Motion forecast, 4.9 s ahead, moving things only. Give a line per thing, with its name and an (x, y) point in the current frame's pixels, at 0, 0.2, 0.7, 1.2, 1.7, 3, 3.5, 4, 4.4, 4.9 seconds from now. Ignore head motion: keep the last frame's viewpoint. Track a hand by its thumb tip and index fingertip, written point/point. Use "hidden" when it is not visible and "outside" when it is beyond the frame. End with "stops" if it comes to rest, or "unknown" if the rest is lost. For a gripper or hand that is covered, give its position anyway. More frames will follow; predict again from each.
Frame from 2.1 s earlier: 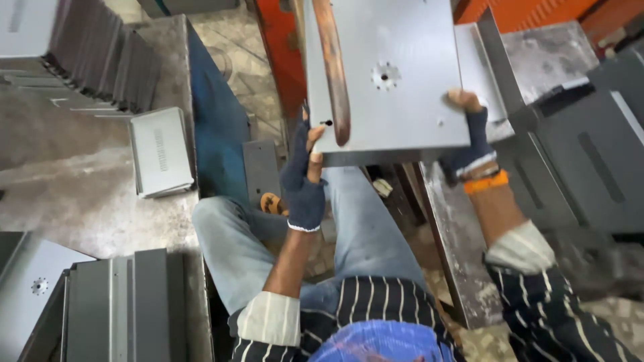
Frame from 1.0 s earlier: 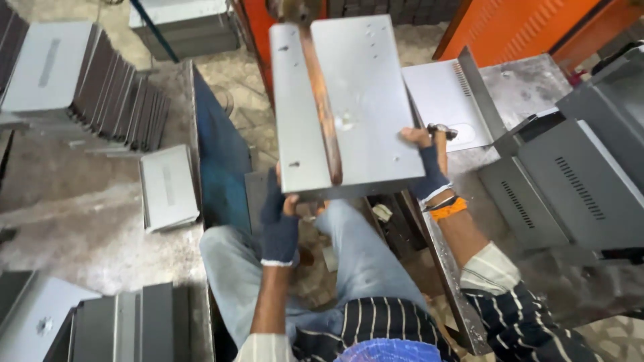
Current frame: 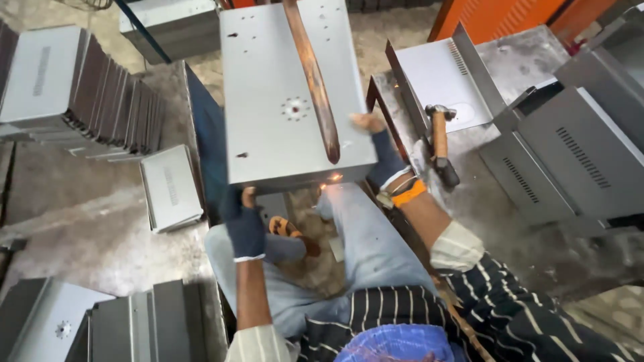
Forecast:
gray sheet-metal enclosure: (294, 96) (275, 103) (357, 112) (321, 149) (322, 177) (320, 169) (334, 136) (315, 129) (310, 126) (311, 134)
wooden-handled hammer: (440, 136) (440, 136) (440, 136) (440, 136) (436, 132) (350, 232) (425, 234) (398, 227) (375, 234) (373, 172)
left hand: (250, 193)/(247, 191) (237, 195)/(236, 191) (308, 178)/(273, 157) (287, 182)/(260, 169) (289, 176)/(263, 171) (277, 191)/(264, 185) (254, 189)/(283, 168) (246, 182)/(266, 153) (248, 186)/(268, 157) (240, 196)/(266, 175)
right hand: (355, 122)/(336, 122) (340, 127)/(331, 125) (395, 137)/(383, 128) (373, 161)/(378, 152) (430, 147)/(441, 148) (346, 212)/(346, 194) (411, 219)/(406, 208) (377, 222)/(377, 205) (365, 224)/(362, 190) (366, 187)/(365, 173)

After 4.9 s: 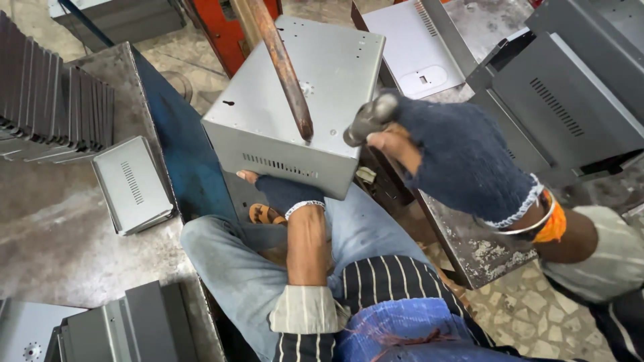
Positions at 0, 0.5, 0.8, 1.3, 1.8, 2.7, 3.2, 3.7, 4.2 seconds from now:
gray sheet-metal enclosure: (299, 106) (291, 98) (306, 83) (347, 144) (369, 83) (383, 75) (387, 69) (370, 57) (376, 69)
wooden-handled hammer: (392, 131) (429, 100) (422, 97) hidden hidden (427, 84) stops
left hand: (229, 179)/(254, 154) (224, 173)/(259, 155) (222, 151)/(263, 139) (259, 136)/(283, 139) (308, 143)/(270, 96) (317, 142)/(288, 105) (318, 149)/(290, 116) (302, 120)/(268, 87) (251, 123)/(273, 100)
right hand: (375, 154)/(371, 138) (417, 99)/(427, 106) (421, 98)/(431, 87) (327, 84)/(326, 66) (312, 75)/(338, 87) (319, 67)/(349, 76) (321, 76)/(349, 82) (312, 53)/(333, 59) (317, 64)/(340, 68)

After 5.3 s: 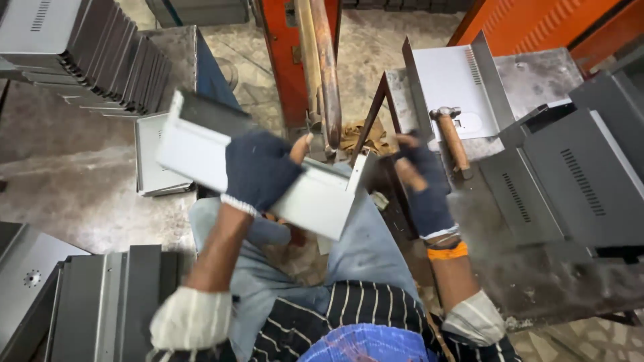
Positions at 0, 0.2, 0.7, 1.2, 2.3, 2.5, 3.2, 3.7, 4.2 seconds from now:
gray sheet-metal enclosure: (262, 166) (236, 124) (242, 107) (241, 103) (252, 96) (251, 97) (247, 105) (248, 179) (273, 198)
wooden-handled hammer: (452, 141) (452, 141) (452, 141) (452, 141) (452, 141) (452, 141) (452, 141) (456, 133) (462, 154)
left hand: (306, 133)/(286, 155) (306, 111)/(284, 123) (298, 93)/(279, 108) (299, 89)/(280, 105) (305, 89)/(294, 86) (309, 87)/(299, 86) (301, 108)/(293, 105) (304, 160)/(286, 169) (306, 157)/(296, 177)
right hand: (407, 159)/(396, 138) (344, 169)/(355, 117) (334, 156)/(349, 111) (333, 154)/(349, 110) (362, 110)/(354, 97) (362, 110)/(357, 97) (353, 130)/(351, 109) (442, 156)/(465, 142) (446, 164)/(446, 171)

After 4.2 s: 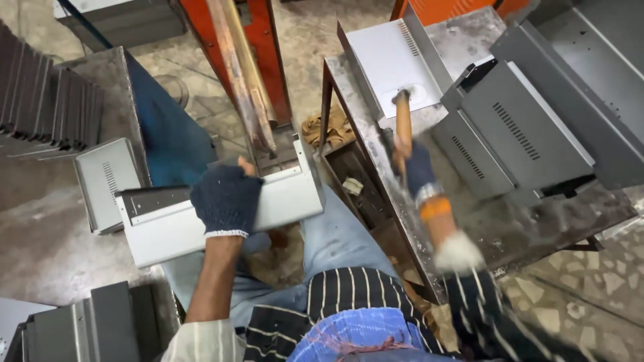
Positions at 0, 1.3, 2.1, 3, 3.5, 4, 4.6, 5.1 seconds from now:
gray sheet-metal enclosure: (221, 206) (246, 214) (416, 230) (620, 49) (502, 37) stops
wooden-handled hammer: (404, 126) (383, 122) stops
folded gray metal panel with keyholes: (82, 327) (82, 327) (82, 327) (82, 327) (82, 327) outside (189, 96) (366, 106)
left hand: (245, 159)/(241, 180) (258, 170)/(257, 190) (452, 222)/(440, 234) (373, 184)/(381, 181) (164, 268)/(132, 265) (134, 334)/(98, 338) (244, 203)/(246, 197) (320, 175)/(321, 173)
right hand: (394, 138)/(396, 145) (376, 130)/(379, 125) (473, 106)/(468, 124) (572, 39)/(614, 6) (203, 264)/(198, 253) (170, 313)/(127, 288) (258, 190)/(281, 130) (344, 174)/(329, 169)

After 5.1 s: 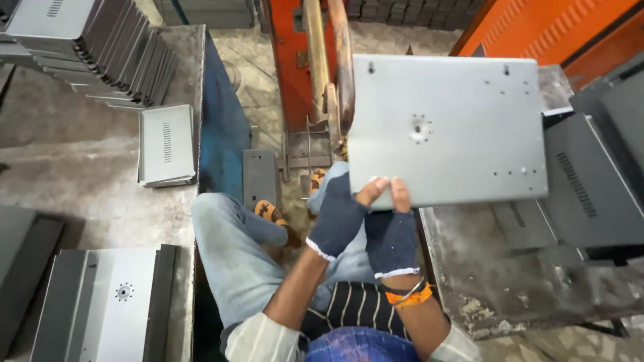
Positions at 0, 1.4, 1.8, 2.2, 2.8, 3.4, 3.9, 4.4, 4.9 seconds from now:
folded gray metal panel with keyholes: (448, 131) (387, 110) (388, 115) (387, 117) (378, 118) (378, 92) (383, 49) (386, 50) (388, 73)
small vented metal plate: (166, 144) (254, 142) (261, 176) (292, 169) (293, 159) (292, 131) (304, 83) (306, 86) (326, 108)
left hand: (383, 185)/(380, 184) (248, 178)/(249, 163) (270, 193)/(296, 193) (281, 173)/(305, 192) (286, 161)/(315, 160) (337, 213)/(286, 144) (342, 155)/(297, 97) (339, 158)/(300, 103) (330, 173)/(295, 124)
right hand: (401, 191)/(384, 183) (358, 207)/(363, 181) (359, 209)/(362, 183) (361, 209)/(363, 184) (361, 204)/(360, 178) (360, 189)/(364, 163) (374, 119)/(367, 111) (373, 113)/(363, 111) (373, 152)/(374, 137)

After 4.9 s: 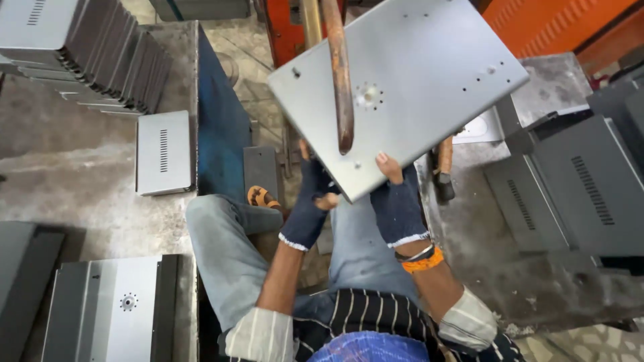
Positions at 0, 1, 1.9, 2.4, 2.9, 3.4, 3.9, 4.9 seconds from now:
folded gray metal panel with keyholes: (397, 90) (389, 91) (402, 81) (384, 89) (385, 93) (398, 95) (393, 81) (352, 90)
small vented metal plate: (331, 133) (376, 179) (397, 173) (370, 181) (363, 181) (387, 187) (401, 167) (352, 186)
left hand: (338, 193)/(299, 140) (310, 155)/(319, 140) (331, 158)/(331, 133) (385, 218)/(387, 202) (414, 222)/(431, 180) (295, 184)/(284, 165) (342, 169)/(325, 133) (281, 182)/(278, 162)
right hand: (382, 168)/(382, 152) (454, 133)/(442, 126) (464, 114)/(436, 102) (448, 130)/(433, 125) (444, 142)/(440, 133) (462, 132)/(436, 121) (460, 102)/(428, 97) (419, 120)/(408, 119)

